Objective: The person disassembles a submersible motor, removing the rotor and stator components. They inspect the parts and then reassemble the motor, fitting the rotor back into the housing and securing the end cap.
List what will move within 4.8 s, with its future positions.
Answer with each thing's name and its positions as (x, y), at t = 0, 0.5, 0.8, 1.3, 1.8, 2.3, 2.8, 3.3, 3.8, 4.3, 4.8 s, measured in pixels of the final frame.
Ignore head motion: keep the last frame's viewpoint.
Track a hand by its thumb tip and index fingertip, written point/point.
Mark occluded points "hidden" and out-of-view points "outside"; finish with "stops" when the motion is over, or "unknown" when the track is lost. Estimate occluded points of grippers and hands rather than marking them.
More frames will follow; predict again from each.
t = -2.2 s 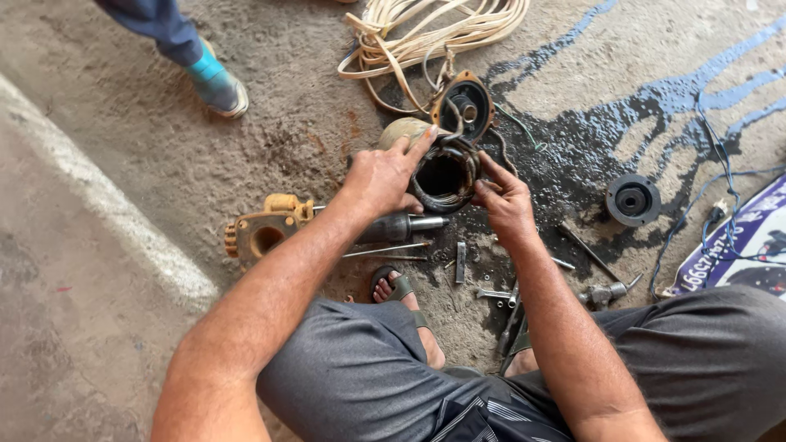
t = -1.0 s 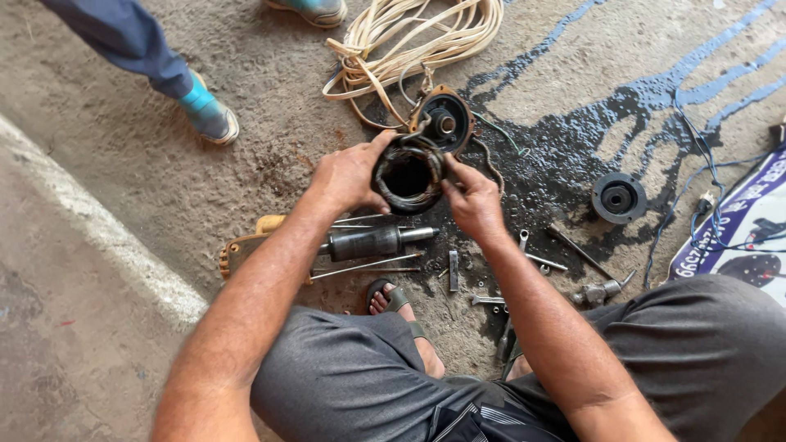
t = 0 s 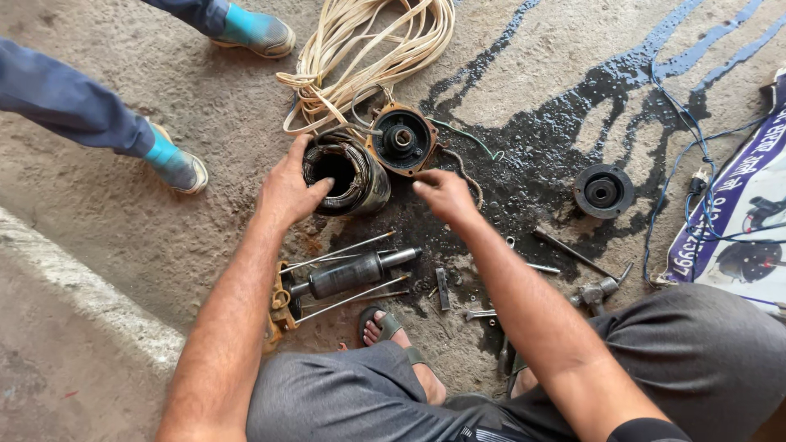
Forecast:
cylindrical motor stator with windings: (345, 176) (345, 181) (342, 185) (340, 184) (356, 178) (348, 172) (345, 178) (329, 175) (315, 196) stops
round rusty motor end cap: (402, 139) (404, 141) (407, 143) (427, 172) (443, 236) (434, 231) (446, 211) (451, 218) (446, 242) (437, 259) (439, 265)
left hand: (330, 185)/(310, 136) (316, 192)/(307, 139) (312, 195)/(307, 143) (307, 195)/(305, 141) (325, 184)/(329, 130) (384, 167)/(340, 160) (354, 165)/(324, 153) (322, 186)/(320, 143) (310, 239)/(311, 201) (400, 211)/(384, 216) (456, 256)/(440, 253)
right hand: (413, 184)/(414, 172) (426, 140)/(441, 113) (421, 141)/(435, 114) (445, 178)/(453, 162) (458, 244)/(477, 233) (436, 245)/(456, 232) (453, 235)/(471, 222) (459, 233)/(476, 222) (448, 246)/(466, 230) (435, 266)/(455, 246) (444, 260)/(439, 261)

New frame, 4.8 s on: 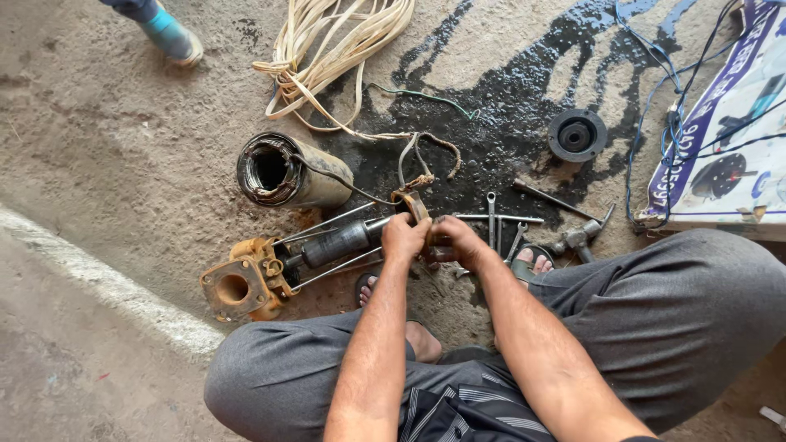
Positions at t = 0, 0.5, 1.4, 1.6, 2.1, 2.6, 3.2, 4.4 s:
round rusty motor end cap: (416, 221) (410, 235) (411, 231) (412, 232) (415, 220) (419, 203) (411, 229) (402, 236)
left hand: (435, 213)/(421, 213) (424, 236)/(411, 236) (261, 254)/(238, 236) (275, 266)/(240, 259) (258, 269)/(233, 264) (247, 272)/(221, 263) stops
right hand: (419, 215)/(419, 219) (401, 185)/(389, 218) (405, 189)/(389, 208) (410, 193)/(394, 210) (422, 185)/(403, 193) (423, 176)/(411, 181) (405, 195)/(399, 208) (393, 202)/(392, 217)

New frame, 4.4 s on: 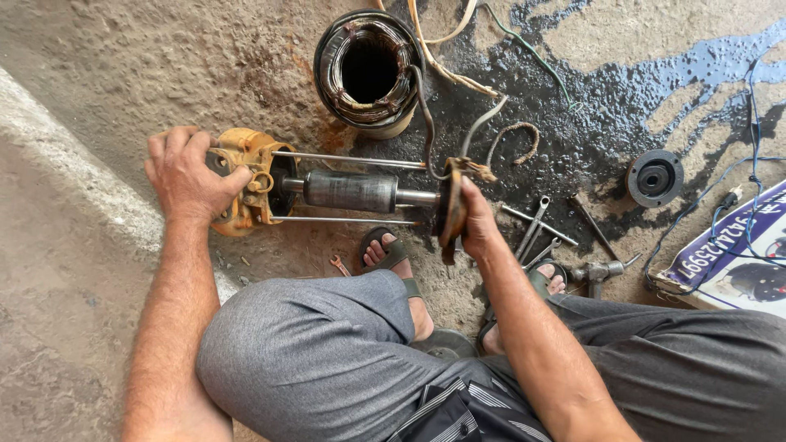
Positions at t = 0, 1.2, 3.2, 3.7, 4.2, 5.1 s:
round rusty motor end cap: (451, 209) (437, 210) (421, 209) (420, 212) (420, 209) (433, 207)
right hand: (465, 170)/(441, 180) (449, 173)/(432, 181) (425, 186)/(437, 168) (426, 188)/(437, 169) (425, 188)/(437, 169) (437, 184)/(442, 169)

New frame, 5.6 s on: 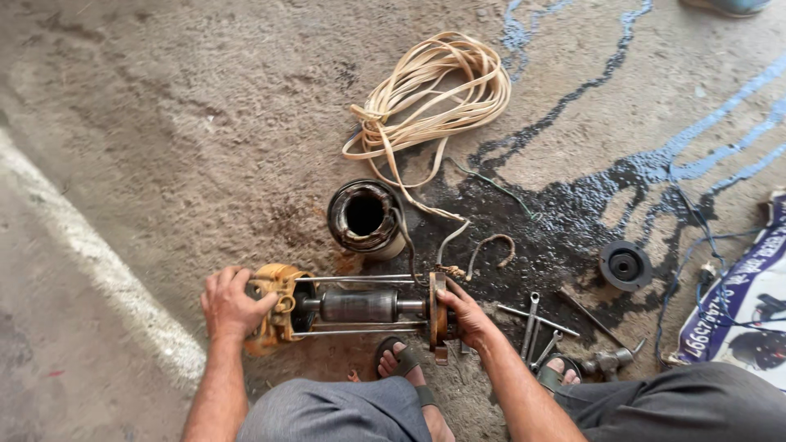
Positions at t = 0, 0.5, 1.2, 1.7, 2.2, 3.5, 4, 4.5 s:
left hand: (278, 293)/(254, 272) (271, 297)/(251, 281) (271, 295)/(247, 277) (266, 298)/(241, 276) (260, 304)/(256, 280) (274, 295)/(249, 273) stops

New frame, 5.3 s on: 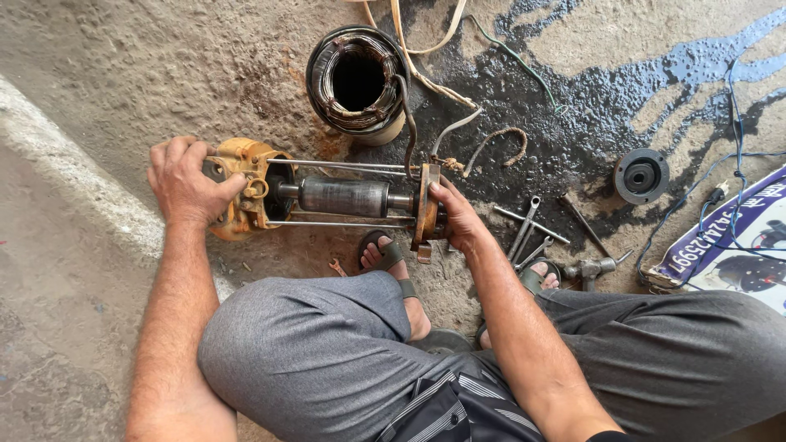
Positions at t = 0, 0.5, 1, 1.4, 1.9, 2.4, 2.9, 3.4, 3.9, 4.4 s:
round rusty motor end cap: (429, 209) (427, 209) (426, 209) (426, 208) (412, 212) (408, 206) (409, 206) (407, 206) (447, 206) (478, 176)
rotor assembly with yellow pump housing and rods: (292, 192) (292, 193) (292, 192) (291, 192) (277, 193) (269, 193) (268, 192) (266, 190) (268, 192) (273, 190)
left hand: (237, 178)/(213, 156) (236, 179)/(215, 159) (235, 179)/(214, 159) (234, 179)/(212, 160) (218, 181)/(193, 160) (205, 184)/(183, 162) (205, 184)/(184, 161) (204, 182)/(183, 159) (207, 178)/(184, 156) (213, 180)/(186, 160)
right hand: (430, 180)/(431, 168) (426, 182)/(435, 169) (426, 181)/(434, 168) (429, 180)/(435, 172) (418, 215)/(434, 180) (408, 226)/(432, 181) (408, 224)/(429, 180) (410, 220)/(425, 183) (451, 214)/(458, 182) (455, 204)/(522, 158)

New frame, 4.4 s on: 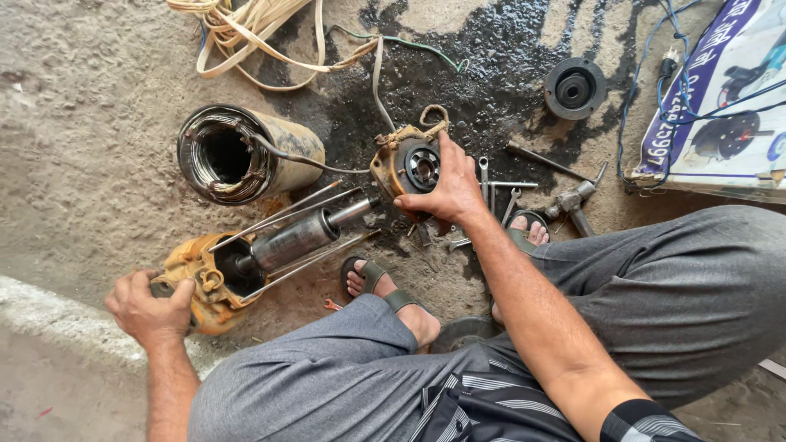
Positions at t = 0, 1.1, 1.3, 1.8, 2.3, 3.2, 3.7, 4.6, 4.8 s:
round rusty motor end cap: (411, 168) (397, 170) (395, 170) (395, 206) (380, 217) (380, 228) (373, 228) (380, 229) (380, 229)
rotor assembly with yellow pump housing and rods: (248, 263) (268, 255) stops
left hand: (187, 282)/(158, 276) (283, 242)/(251, 221) (361, 176)/(354, 177) (357, 181)/(355, 184) (361, 190)/(358, 195) (343, 205)/(345, 206) (341, 202)/(342, 201) (338, 203)/(339, 209) (340, 205)/(340, 209)
right hand: (401, 205)/(446, 131) (384, 204)/(425, 151) (383, 209)/(430, 155) (394, 251)/(428, 186) (391, 257)/(407, 193) (395, 239)/(389, 225) (386, 237)/(381, 217) (393, 235)/(387, 223) (394, 237)/(391, 224)

